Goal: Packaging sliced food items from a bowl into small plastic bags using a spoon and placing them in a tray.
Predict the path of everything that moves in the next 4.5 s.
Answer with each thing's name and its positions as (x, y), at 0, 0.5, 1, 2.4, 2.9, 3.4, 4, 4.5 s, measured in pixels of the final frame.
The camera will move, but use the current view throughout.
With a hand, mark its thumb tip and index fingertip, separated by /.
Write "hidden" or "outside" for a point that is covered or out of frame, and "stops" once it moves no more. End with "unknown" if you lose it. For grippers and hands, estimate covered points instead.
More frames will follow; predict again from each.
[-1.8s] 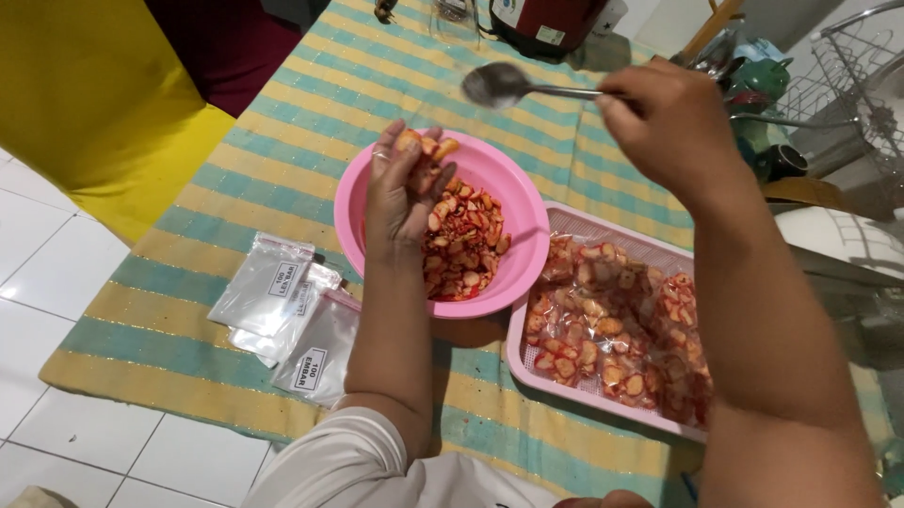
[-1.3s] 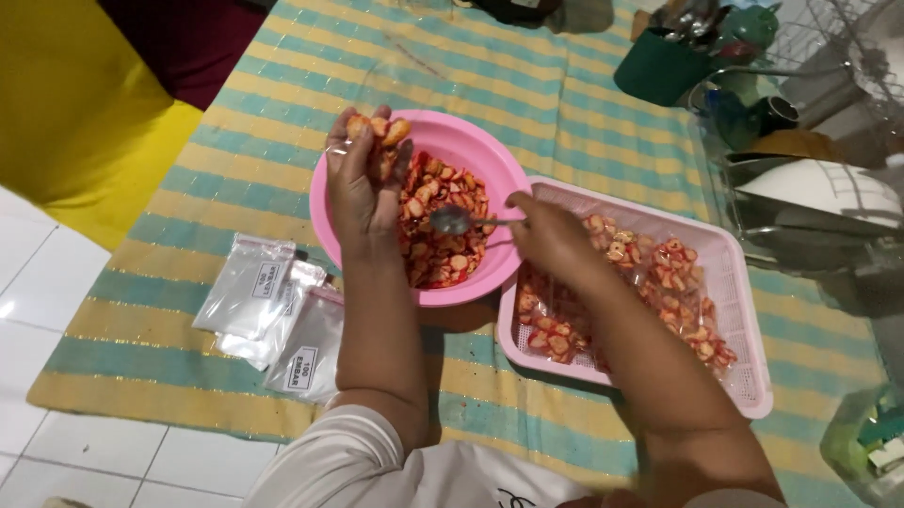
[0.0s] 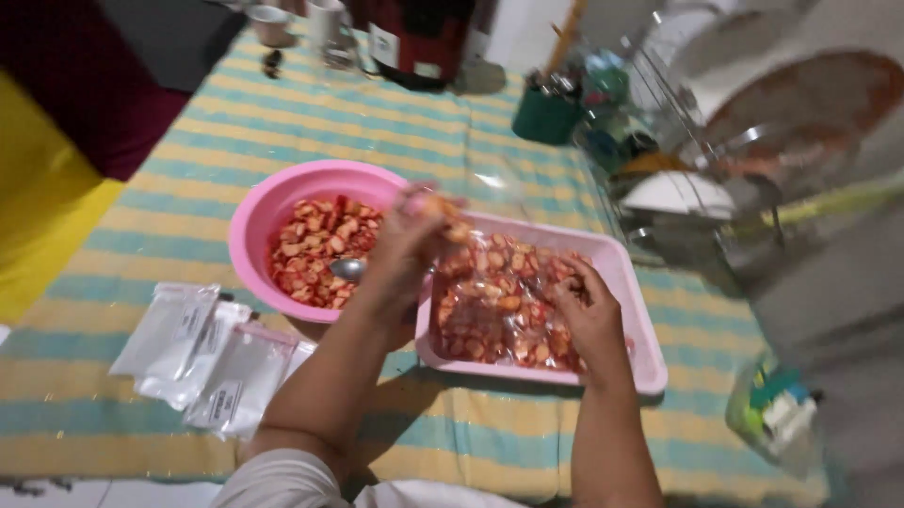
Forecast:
small clear plastic bag of sliced food: (449, 214) (458, 249) (506, 259) (511, 264) (507, 268) stops
left hand: (446, 217)/(425, 187) (436, 238)/(434, 217) (496, 248)/(494, 225) (489, 263)/(490, 247) (486, 259)/(483, 250) (481, 254)/(477, 254) stops
right hand: (556, 290)/(561, 256) (527, 274)/(523, 237) (541, 253)/(555, 195) (526, 247)/(525, 242) stops

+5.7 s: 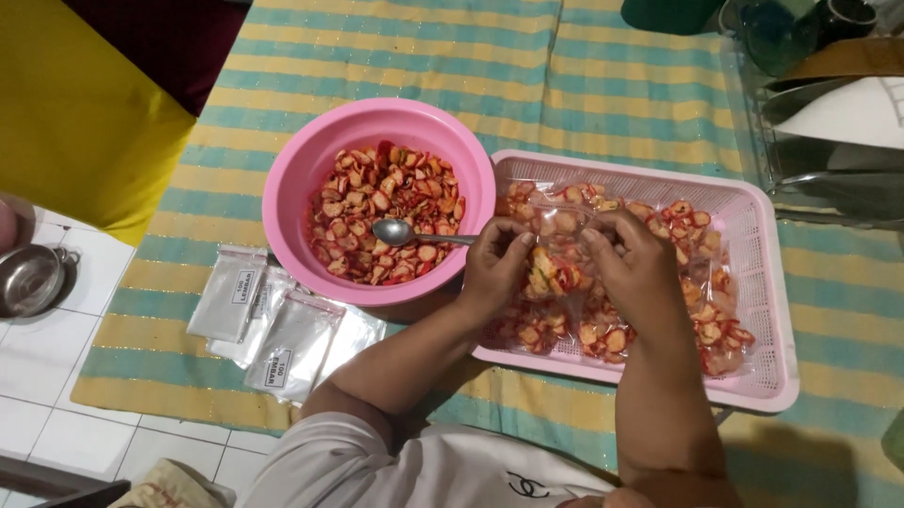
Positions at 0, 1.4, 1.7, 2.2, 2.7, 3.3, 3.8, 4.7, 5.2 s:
small clear plastic bag of sliced food: (557, 262) (552, 263) (553, 263) (553, 262) (562, 261) (556, 250) (553, 259) (561, 259) (565, 279)
left hand: (524, 233)/(523, 231) (523, 235)/(522, 233) (523, 235)/(522, 233) (522, 235)/(523, 233) (551, 251)/(548, 250) (533, 240)/(528, 235) (532, 241)/(531, 234) (537, 246)/(544, 235) (553, 261)/(566, 223)
right hand: (589, 235)/(585, 234) (589, 235)/(586, 232) (588, 234)/(585, 231) (584, 236)/(585, 233) (597, 233)/(594, 233) (579, 248)/(579, 238) (587, 245)/(582, 236) (614, 235)/(622, 189) (573, 236)/(576, 221)

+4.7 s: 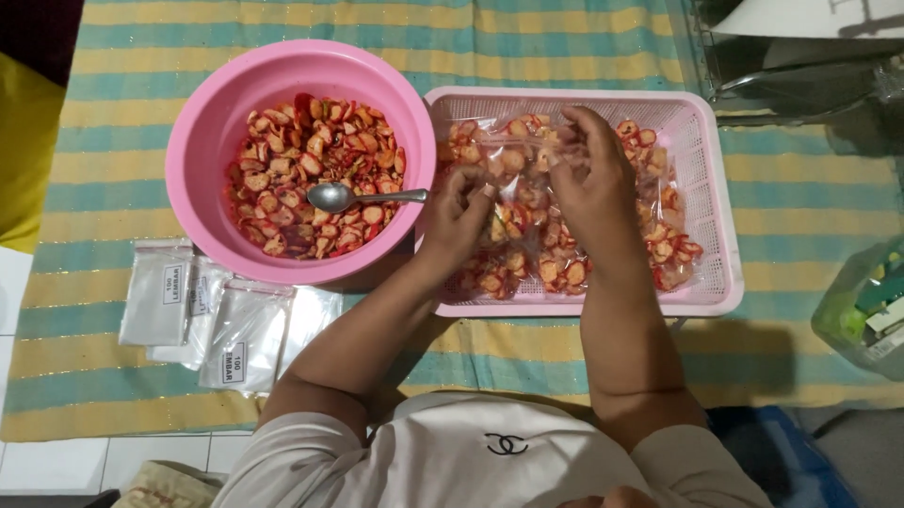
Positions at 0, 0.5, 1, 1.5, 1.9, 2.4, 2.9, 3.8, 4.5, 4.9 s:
small clear plastic bag of sliced food: (511, 202) (518, 221) (521, 225) (523, 225) (522, 224) (521, 225) (501, 195) (517, 219) (523, 224) (525, 225)
left hand: (486, 190)/(491, 177) (504, 205)/(512, 161) (511, 212)/(522, 164) (514, 212)/(524, 169) (514, 215)/(528, 170) (515, 211)/(530, 165) (467, 183)/(469, 156) (499, 207)/(504, 164) (511, 219)/(522, 174) (514, 219)/(526, 173)
right hand: (562, 168)/(566, 116) (521, 175)/(522, 159) (528, 167)/(525, 165) (533, 166)/(529, 167) (540, 168)/(535, 170) (542, 168)/(537, 169) (527, 184)/(536, 134) (525, 168)/(517, 158) (531, 166)/(528, 165) (536, 165)/(535, 162)

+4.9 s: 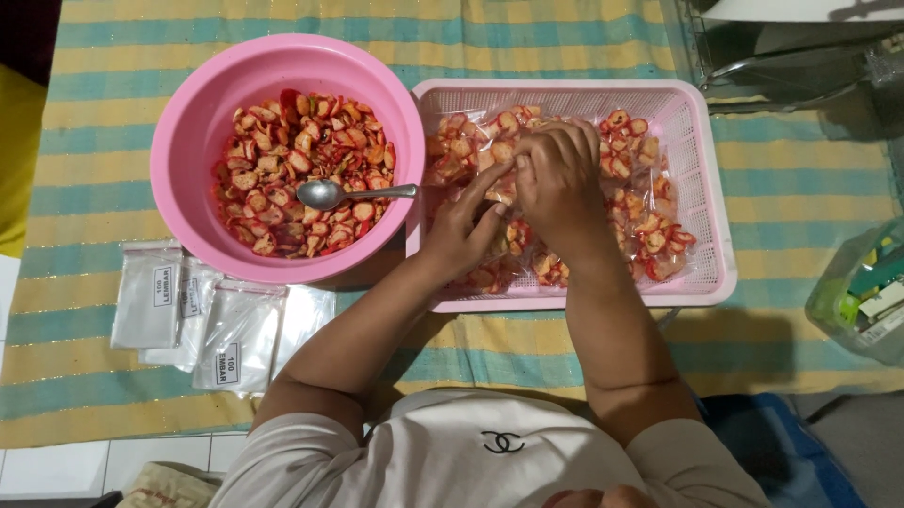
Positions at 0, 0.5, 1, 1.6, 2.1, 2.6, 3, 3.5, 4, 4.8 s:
left hand: (502, 211)/(512, 164) (501, 210)/(511, 166) (499, 213)/(509, 167) (499, 214)/(507, 169) (503, 213)/(513, 167) (505, 213)/(515, 164) (502, 214)/(512, 168) (504, 214)/(516, 165) (498, 207)/(506, 159) (483, 196)/(484, 151)
right hand: (522, 156)/(521, 153) (527, 153)/(527, 154) (526, 156)/(526, 150) (526, 157)/(527, 154) (531, 158)/(530, 157) (533, 156)/(533, 158) (534, 155)/(534, 157) (541, 154)/(541, 154) (556, 149)/(553, 149) (688, 116)/(687, 111)

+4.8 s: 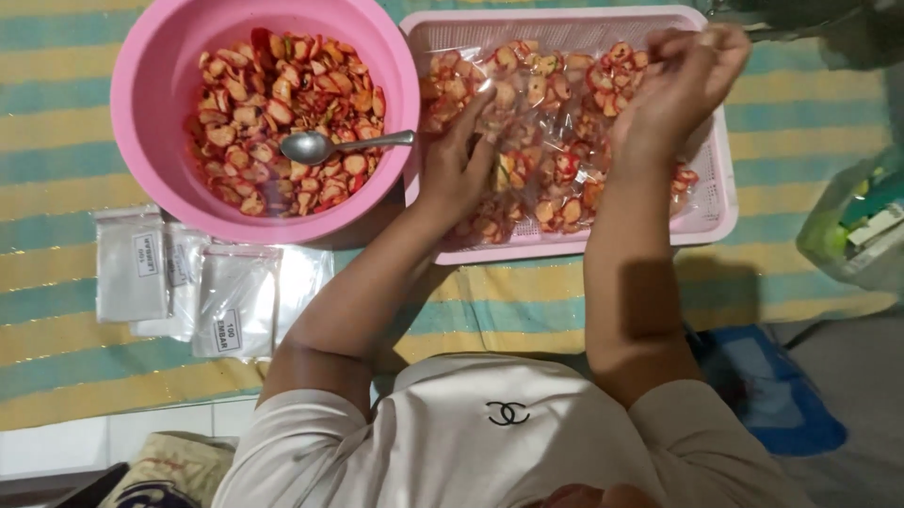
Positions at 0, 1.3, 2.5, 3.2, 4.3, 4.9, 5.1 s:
small clear plastic bag of sliced food: (518, 155) (507, 154) (507, 154) (515, 165) (526, 177) (532, 170) (528, 164)
left hand: (486, 140)/(487, 89) (490, 130)/(481, 84) (489, 128)/(477, 81) (495, 138)/(506, 122) (500, 157)/(513, 156) (522, 198)/(516, 161) (524, 183)/(514, 147)
right hand: (708, 38)/(707, 32) (477, 299)/(463, 301) (515, 277)/(516, 277) (539, 150)/(541, 133) (556, 163)/(557, 154) (571, 156)/(569, 143) (587, 145)/(586, 107)

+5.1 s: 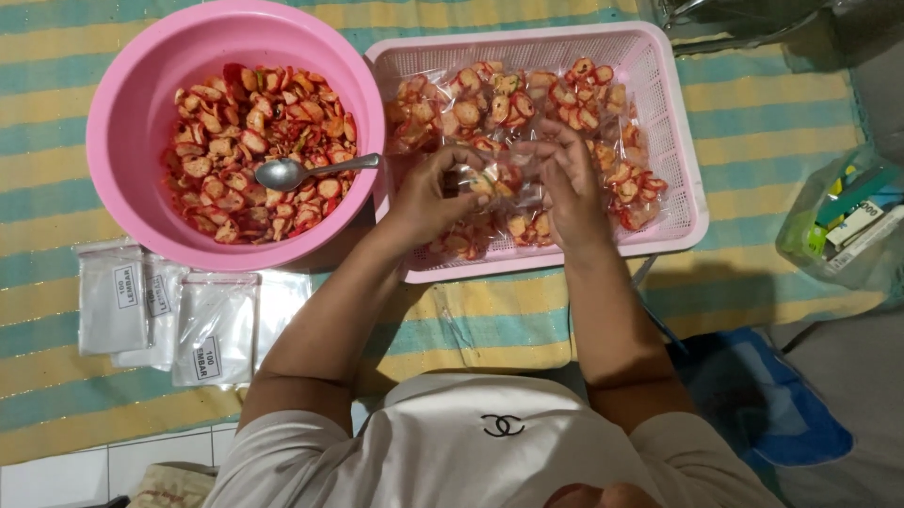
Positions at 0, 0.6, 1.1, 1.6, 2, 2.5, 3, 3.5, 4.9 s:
left hand: (493, 198)/(481, 163) (489, 196)/(480, 162) (481, 191)/(476, 155) (478, 193)/(479, 152) (476, 203)/(483, 154) (472, 200)/(485, 157) (461, 202)/(484, 159) (452, 193)/(476, 155) outside
right hand: (549, 159)/(549, 121) (507, 191)/(536, 122) (516, 186)/(534, 125) (525, 187)/(537, 125) (531, 188)/(539, 125) (510, 197)/(532, 121) (524, 195)/(535, 126) (516, 189)/(540, 127) (382, 319)/(356, 323)

